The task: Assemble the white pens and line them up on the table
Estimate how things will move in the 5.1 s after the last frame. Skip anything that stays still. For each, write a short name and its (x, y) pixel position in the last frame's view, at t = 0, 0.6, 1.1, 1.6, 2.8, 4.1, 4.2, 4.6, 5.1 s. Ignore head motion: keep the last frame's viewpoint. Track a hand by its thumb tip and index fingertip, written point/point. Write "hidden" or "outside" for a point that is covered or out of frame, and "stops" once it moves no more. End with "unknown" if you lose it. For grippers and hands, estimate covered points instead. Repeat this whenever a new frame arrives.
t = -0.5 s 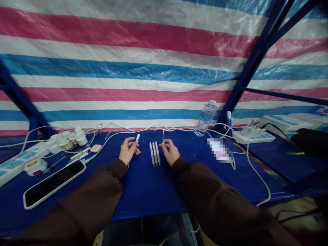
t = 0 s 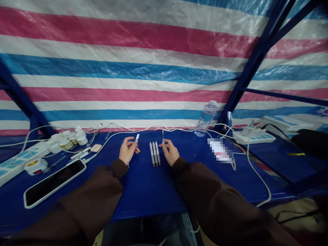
white pen: (136, 140) (139, 140) (141, 144) (140, 145) (142, 147) (146, 148) stops
pen refill with grey grip: (163, 139) (160, 139) (158, 143) (159, 144) (159, 147) hidden hidden hidden hidden
left hand: (138, 141)/(134, 139) (141, 144)/(139, 140) (141, 146)/(141, 144) (140, 145)/(141, 144) (141, 147)/(143, 145) (143, 148)/(142, 148) stops
right hand: (163, 144)/(162, 141) (163, 144)/(161, 140) (162, 146)/(160, 143) (165, 146)/(161, 143) (161, 149)/(158, 146) (163, 147)/(161, 149) (163, 146)/(162, 151) (164, 144)/(165, 155) (163, 144)/(164, 152)

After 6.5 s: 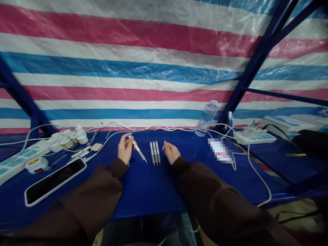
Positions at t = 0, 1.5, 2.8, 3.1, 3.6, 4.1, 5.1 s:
white pen: (138, 150) (138, 149) (149, 151) (149, 153) stops
left hand: (134, 138)/(132, 135) (133, 137)/(132, 134) (147, 151)/(151, 149) (146, 156)/(150, 153) (147, 155)/(151, 154) (148, 155)/(152, 153) (131, 146)/(126, 142)
right hand: (165, 142)/(164, 152) (162, 145)/(163, 151) (153, 159)/(159, 164) (153, 162)/(158, 165) (159, 152)/(158, 149) stops

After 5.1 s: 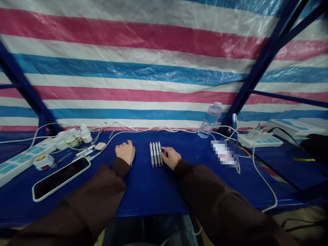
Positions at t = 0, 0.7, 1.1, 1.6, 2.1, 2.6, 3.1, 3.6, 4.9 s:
white pen: (128, 150) (142, 139) (153, 147) (154, 146) (154, 148) (153, 148) (153, 149) (152, 150) (152, 153)
left hand: (134, 146)/(129, 141) (142, 146)/(146, 143) (148, 154)/(154, 152) (147, 149)/(150, 145) (148, 149)/(149, 147) (149, 150)/(148, 148) (149, 150)/(147, 150) (150, 152)/(147, 151) (150, 154)/(145, 154)
right hand: (161, 152)/(160, 149) (163, 153)/(161, 146) (165, 148)/(161, 140) (163, 148)/(160, 146) (162, 149)/(158, 146) (162, 150)/(158, 147) (161, 151)/(158, 148) stops

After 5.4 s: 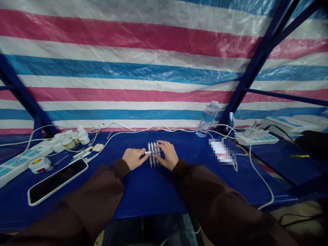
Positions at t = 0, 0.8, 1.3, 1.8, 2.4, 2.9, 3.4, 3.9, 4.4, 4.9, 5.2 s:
white pen: (150, 152) (149, 153) (150, 153) (149, 153) (149, 154) (147, 152) (148, 152) (144, 147) (135, 139) (134, 143) (135, 143)
pen refill with grey grip: hidden hidden hidden hidden hidden hidden (156, 150) (158, 145) (166, 139) (165, 139) (162, 141)
left hand: (149, 154)/(144, 155) (149, 155)/(143, 155) (149, 155)/(143, 155) (150, 155)/(144, 157) (151, 155)/(144, 158) (149, 153)/(143, 156) (149, 153)/(143, 156) (147, 148)/(144, 146) (136, 140)/(137, 139) stops
right hand: (155, 154)/(155, 148) (156, 154)/(154, 153) (155, 154)/(153, 153) (157, 154)/(152, 152) (158, 153)/(153, 154) (156, 154)/(150, 150) (160, 151)/(154, 151) (164, 148)/(157, 145) (166, 142)/(166, 136) (164, 143)/(167, 139) (162, 146)/(166, 142)

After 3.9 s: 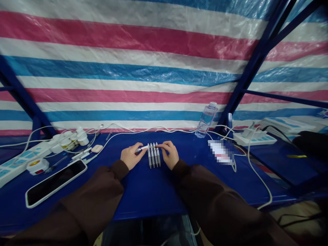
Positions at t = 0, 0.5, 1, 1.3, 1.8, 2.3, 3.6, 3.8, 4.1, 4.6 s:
white pen: (143, 148) (134, 140) (133, 144) (134, 144) (135, 145) (138, 143) (144, 147) (145, 148) (147, 150) (147, 150)
pen refill with grey grip: (157, 146) (165, 139) (165, 139) (161, 141) (160, 144) (160, 141) (158, 148) (158, 148) (158, 149) hidden
left hand: (146, 149)/(143, 147) (135, 141)/(136, 140) (136, 140)/(134, 141) (138, 140)/(135, 142) (137, 140)/(136, 141) (141, 143)/(138, 142) (143, 148)/(145, 146) (144, 149)/(146, 147) (146, 150)/(148, 149) (147, 151)/(148, 149)
right hand: (164, 149)/(156, 146) (165, 143)/(166, 137) (163, 143)/(167, 140) (161, 146)/(165, 143) (161, 147)/(163, 144) (164, 143)/(162, 142) (158, 149)/(157, 147) stops

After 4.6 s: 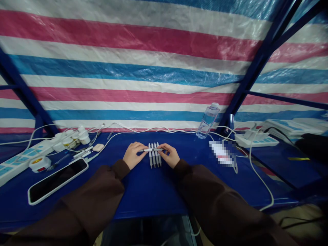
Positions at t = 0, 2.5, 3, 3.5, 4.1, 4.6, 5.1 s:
white pen: (148, 150) (150, 150) (151, 151) (151, 150) (143, 147) (141, 147) (142, 150)
left hand: (148, 150)/(149, 149) (148, 151)/(149, 149) (147, 151)/(149, 151) (145, 149)/(150, 148) (141, 141)/(141, 136) (140, 140)/(135, 132) (143, 143)/(140, 134)

